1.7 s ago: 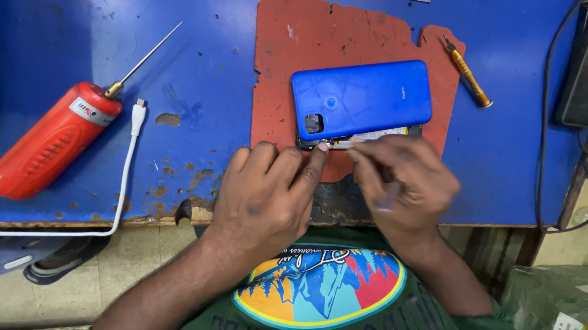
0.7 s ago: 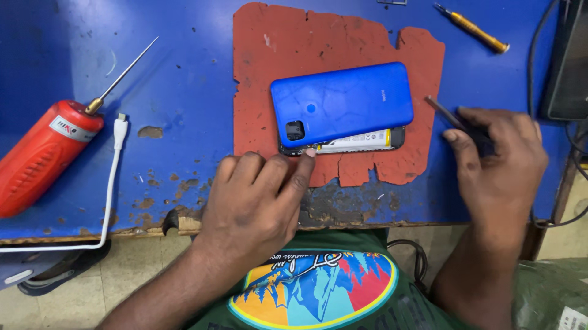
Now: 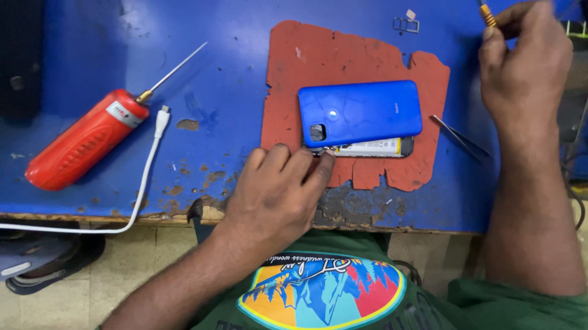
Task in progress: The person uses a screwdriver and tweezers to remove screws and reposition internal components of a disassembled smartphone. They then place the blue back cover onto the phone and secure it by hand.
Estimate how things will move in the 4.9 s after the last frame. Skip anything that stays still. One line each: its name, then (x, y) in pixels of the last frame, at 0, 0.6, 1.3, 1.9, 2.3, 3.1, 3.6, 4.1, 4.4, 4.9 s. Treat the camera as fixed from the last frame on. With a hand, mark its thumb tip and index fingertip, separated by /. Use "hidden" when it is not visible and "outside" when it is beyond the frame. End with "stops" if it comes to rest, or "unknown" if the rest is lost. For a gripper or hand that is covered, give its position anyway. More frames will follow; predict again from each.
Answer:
gold precision screwdriver: (488, 15) (260, 22) (377, 131) (376, 167) (379, 172) (374, 159) (339, 153) (338, 153) (337, 152) (401, 32)
left hand: (314, 189)/(327, 155) (320, 184)/(326, 159) (305, 167)/(297, 147) (308, 172)/(303, 165) (315, 181)/(312, 162) (309, 182)/(321, 150) (311, 181)/(322, 152) (309, 182)/(322, 152) (310, 180)/(323, 150) (308, 185)/(320, 152)
right hand: (493, 38)/(498, 33) (266, 31)/(261, 1) (384, 133)/(425, 105) (368, 169)/(409, 155) (369, 178)/(405, 154) (362, 157)/(387, 153) (362, 175)/(363, 160) (352, 172)/(357, 155) (347, 161)/(360, 141) (378, 45)/(415, 7)

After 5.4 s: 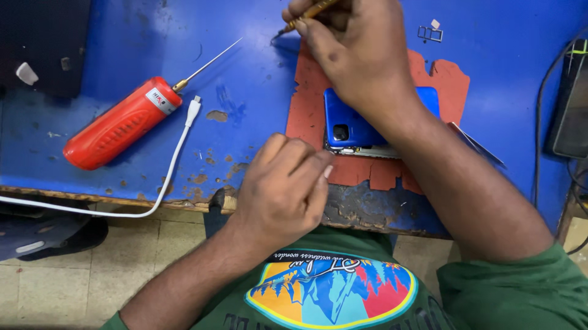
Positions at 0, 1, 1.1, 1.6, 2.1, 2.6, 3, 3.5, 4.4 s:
gold precision screwdriver: (309, 14) (398, 165) (398, 167) (387, 174) (387, 161) hidden hidden hidden hidden
left hand: (321, 170)/(329, 155) (328, 167)/(323, 161) (327, 167)/(322, 162) (323, 167)/(323, 160) (324, 166)/(329, 143) (319, 161)/(324, 145) (316, 161)/(324, 145) (312, 165)/(325, 148) (312, 172)/(327, 151)
right hand: (304, 18)/(302, 2) (382, 169)/(431, 160) (381, 170)/(427, 162) (368, 176)/(410, 163) (372, 159)/(404, 151) (364, 168)/(383, 158) (365, 170)/(369, 155) (358, 162)/(364, 154) (346, 168)/(359, 149)

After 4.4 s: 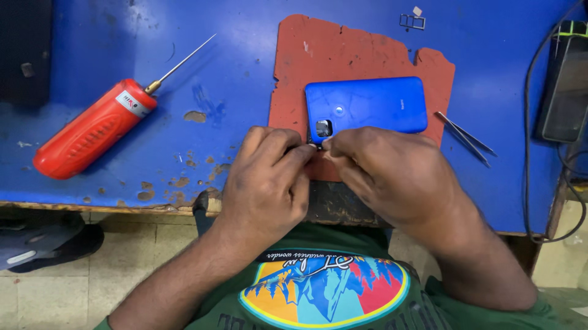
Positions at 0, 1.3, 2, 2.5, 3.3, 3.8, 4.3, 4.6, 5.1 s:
blue phone back cover: (367, 108) (372, 112) (371, 115) (365, 118) (366, 122) (361, 124) (397, 66) (395, 34) outside
black smartphone body: (315, 144) (315, 144) (315, 144) (315, 144) hidden hidden (407, 93) (418, 46) (436, 30)
left hand: (298, 169)/(311, 147) (326, 149)/(336, 79) (303, 119)/(308, 74) (287, 127)/(292, 105) (314, 148)/(319, 119) (322, 168)/(328, 117) (359, 65)/(378, 47) (371, 34)/(394, 12) (387, 32)/outside
right hand: (332, 164)/(342, 144) (466, 111)/(477, 99) (382, 158)/(367, 116) (378, 163)/(357, 128) (378, 162)/(366, 131) (375, 156)/(373, 120) (392, 79)/(409, 68) (406, 52)/(424, 33) (425, 65)/(439, 51)

